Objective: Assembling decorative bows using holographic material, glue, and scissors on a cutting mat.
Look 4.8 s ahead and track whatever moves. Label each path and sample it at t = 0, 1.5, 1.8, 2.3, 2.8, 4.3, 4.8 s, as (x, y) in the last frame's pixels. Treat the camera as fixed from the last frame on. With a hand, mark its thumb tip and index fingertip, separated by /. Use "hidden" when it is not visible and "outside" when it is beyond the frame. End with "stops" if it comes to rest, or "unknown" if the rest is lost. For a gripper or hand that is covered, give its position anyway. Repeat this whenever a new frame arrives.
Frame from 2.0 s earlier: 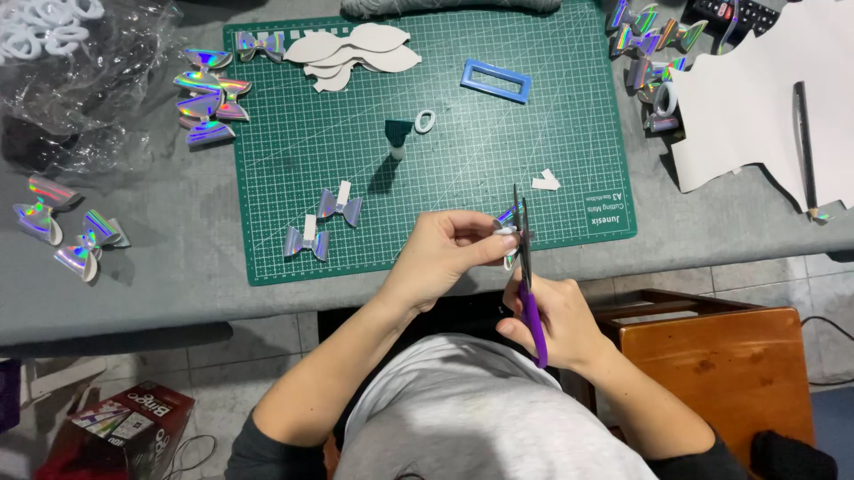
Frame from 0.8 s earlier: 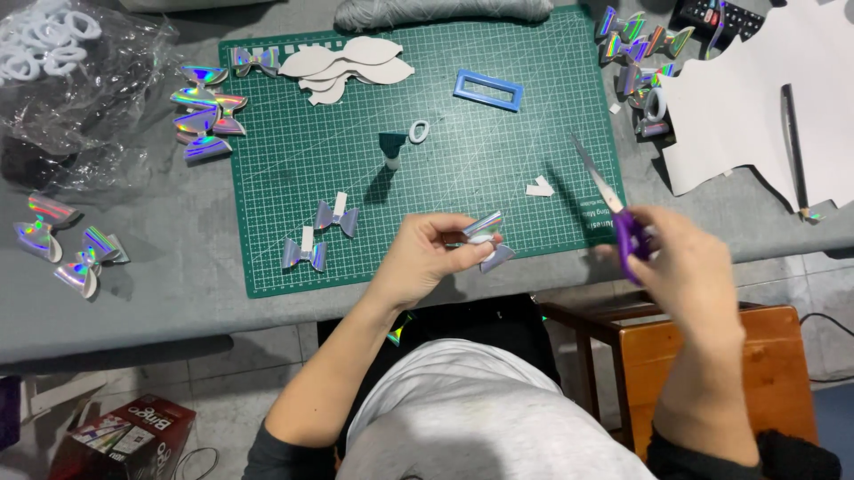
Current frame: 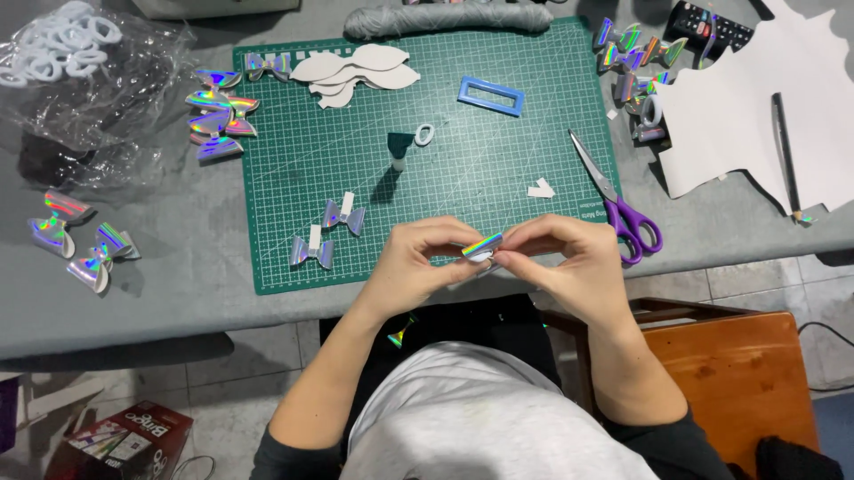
holographic bow: (483, 252) (471, 292) (465, 288) (458, 287) (449, 291) (424, 279) (421, 272)
teal glue tube: (399, 145) (399, 145) (399, 145) (399, 145) (399, 145) (405, 149) (500, 164)
left hand: (478, 268)/(487, 247) (473, 299)/(477, 284) (475, 302)/(471, 284) (463, 296)/(463, 278) (458, 300)/(455, 282) (420, 278)/(416, 270) (418, 278)/(415, 269)
right hand: (504, 257)/(509, 242) (488, 298)/(507, 290) (486, 294)/(493, 281) (477, 295)/(478, 282) (459, 294)/(469, 281) (402, 159)/(392, 141) (503, 163)/(492, 160)

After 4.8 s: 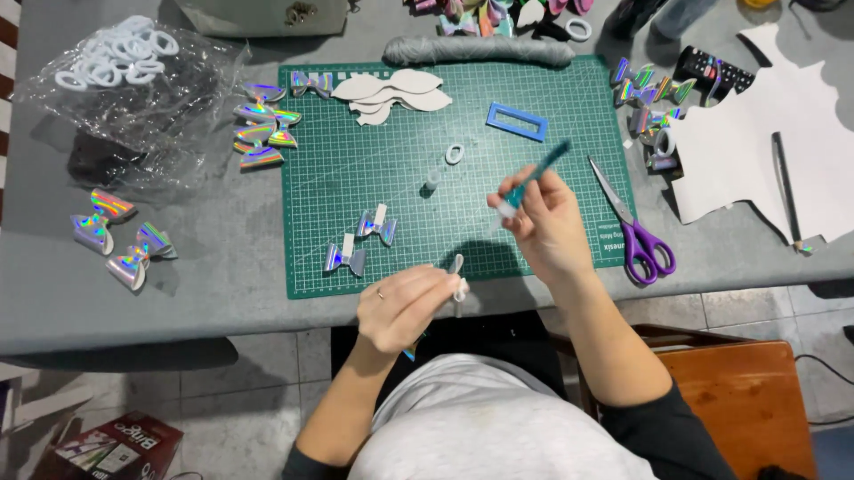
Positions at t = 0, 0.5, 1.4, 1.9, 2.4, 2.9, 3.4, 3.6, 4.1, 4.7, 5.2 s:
holographic bow: (458, 279) (489, 311) (497, 322) (499, 322) (500, 322) (501, 322) (503, 323) (504, 324) (506, 326) (506, 327) (475, 322)
teal glue tube: (530, 183) (566, 259) (545, 266) (546, 265) (548, 268) (549, 267) (549, 267) (550, 267) (551, 268) (551, 269) (542, 221)
left hand: (453, 285)/(455, 275) (483, 306)/(486, 305) (493, 314)/(494, 311) (492, 315)/(497, 311) (495, 316)/(499, 312) (493, 318)/(498, 312) (498, 318)/(500, 315) (498, 318)/(503, 315) (500, 319)/(503, 316) (502, 319)/(505, 319) (466, 328)/(471, 317)
right hand: (531, 182)/(520, 179) (575, 267)/(557, 257) (547, 269)/(533, 269) (548, 270)/(534, 269) (553, 270)/(539, 270) (555, 271)/(540, 271) (553, 272)/(540, 269) (553, 270)/(541, 268) (555, 271)/(543, 269) (554, 273)/(543, 270) (536, 226)/(533, 215)

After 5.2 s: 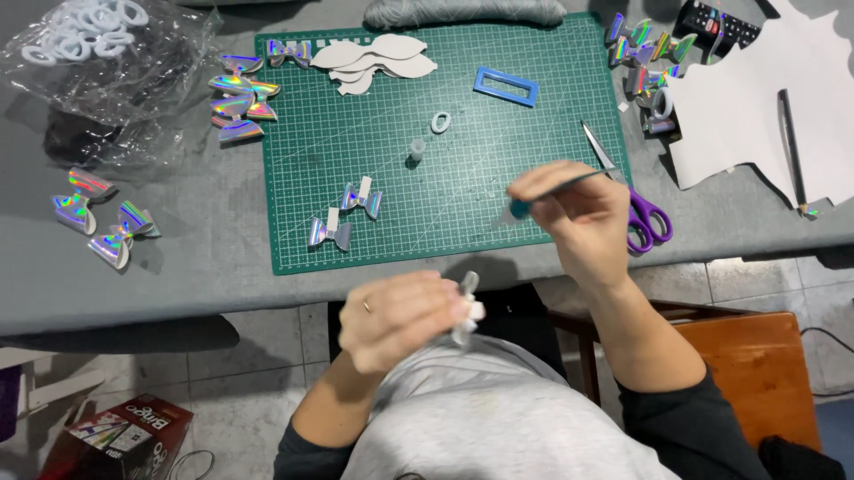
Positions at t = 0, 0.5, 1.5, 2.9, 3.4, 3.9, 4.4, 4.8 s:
holographic bow: (467, 308) (374, 254) (403, 246) (448, 234) (449, 204) (454, 212) stops
teal glue tube: (540, 199) (443, 126) (427, 134) stops
left hand: (458, 314)/(463, 302) (391, 254)/(374, 247) (415, 251)/(408, 239) (451, 241)/(453, 229) (452, 210)/(458, 201) (457, 215)/(462, 206) stops
right hand: (533, 204)/(530, 192) (444, 135)/(440, 118) (426, 148)/(425, 129) (473, 256)/(478, 229) (521, 209)/(513, 225) (487, 220)/(489, 230) stops

